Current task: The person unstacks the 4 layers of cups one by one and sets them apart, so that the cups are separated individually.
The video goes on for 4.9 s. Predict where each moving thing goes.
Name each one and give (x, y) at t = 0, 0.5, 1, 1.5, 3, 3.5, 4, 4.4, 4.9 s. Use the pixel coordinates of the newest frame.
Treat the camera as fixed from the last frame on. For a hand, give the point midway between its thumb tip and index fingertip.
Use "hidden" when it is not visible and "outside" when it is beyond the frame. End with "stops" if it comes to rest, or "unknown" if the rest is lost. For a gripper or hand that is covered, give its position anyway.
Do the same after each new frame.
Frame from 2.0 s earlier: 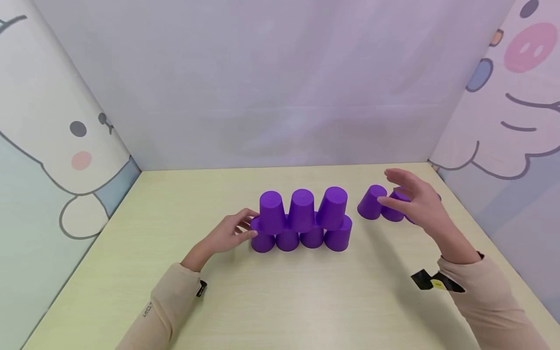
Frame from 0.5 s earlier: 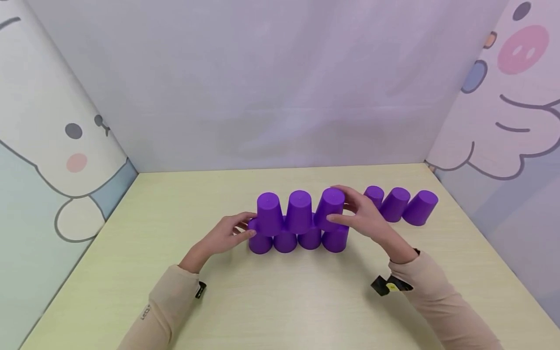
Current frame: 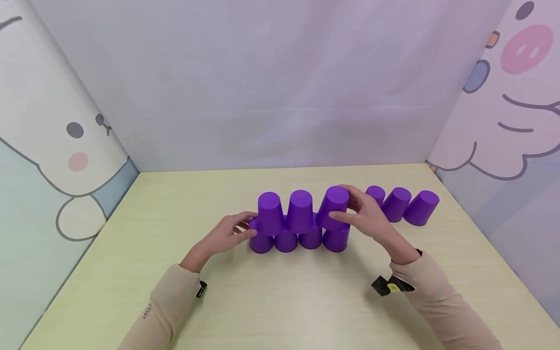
purple plastic cup: (333, 207) (345, 206) (360, 207) (374, 209) (374, 221) (372, 222) (371, 223) (372, 228) (372, 228)
right hand: (333, 202) (346, 200) (364, 200) (379, 203) (380, 215) (378, 217) (382, 213) (388, 203) (379, 199)

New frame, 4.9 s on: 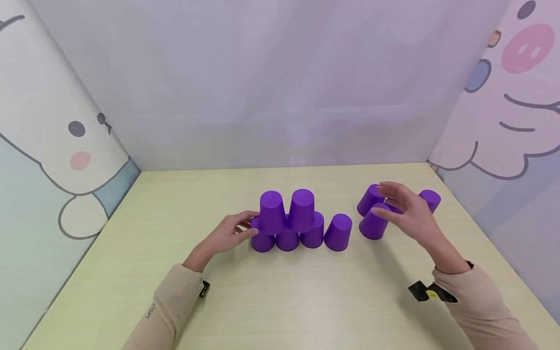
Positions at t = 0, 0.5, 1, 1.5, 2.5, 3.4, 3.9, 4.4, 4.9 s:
purple plastic cup: (302, 210) (302, 210) (302, 210) (302, 210) (302, 210) (302, 211) (306, 211) (314, 211) (322, 213)
right hand: (380, 198) (362, 197) (347, 199) (334, 199) (311, 200) (298, 202) (304, 202) (311, 202) (320, 203)

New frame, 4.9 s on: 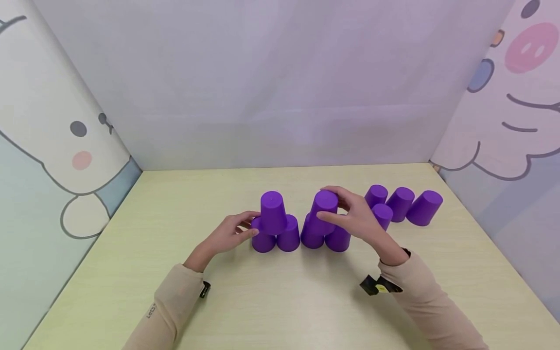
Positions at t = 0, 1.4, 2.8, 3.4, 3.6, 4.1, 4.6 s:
purple plastic cup: (323, 213) (355, 213) (396, 216) (416, 213) (418, 211) (410, 216) (404, 223)
right hand: (321, 203) (357, 202) (400, 206) (422, 203) (424, 202) (418, 208) (412, 214)

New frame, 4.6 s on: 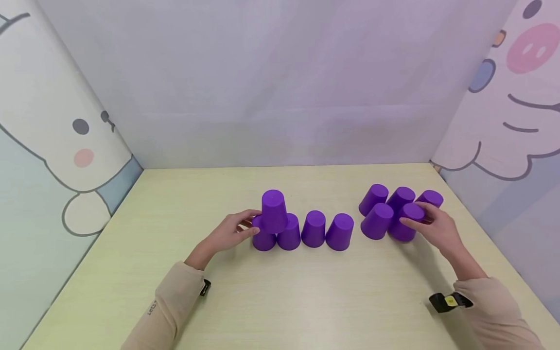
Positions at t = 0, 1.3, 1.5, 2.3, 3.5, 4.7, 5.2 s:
right hand: (412, 214) (414, 196) (408, 195) (373, 192) (319, 197) (279, 202) (272, 204)

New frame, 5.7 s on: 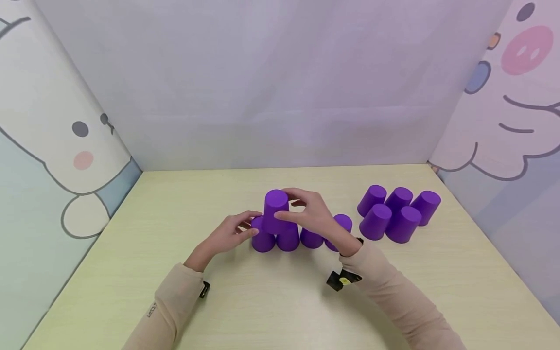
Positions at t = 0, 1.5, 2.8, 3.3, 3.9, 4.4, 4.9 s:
purple plastic cup: (276, 211) (314, 209) (358, 206) (376, 206) (405, 202) (427, 203) (451, 206)
right hand: (276, 204) (320, 204) (368, 201) (387, 203) (417, 197) (439, 198) (464, 200)

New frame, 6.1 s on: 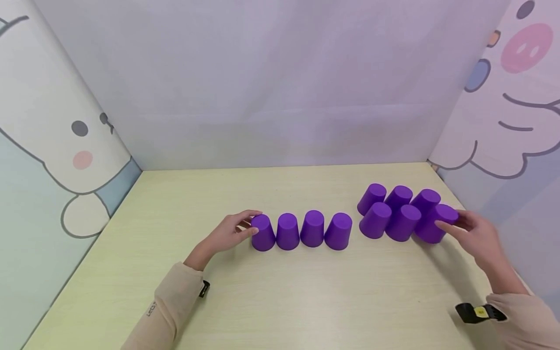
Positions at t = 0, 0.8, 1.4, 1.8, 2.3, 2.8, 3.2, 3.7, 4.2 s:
right hand: (449, 220) (452, 218) (443, 209) (427, 211) (400, 217) (374, 220) (356, 224) (345, 225) (346, 226)

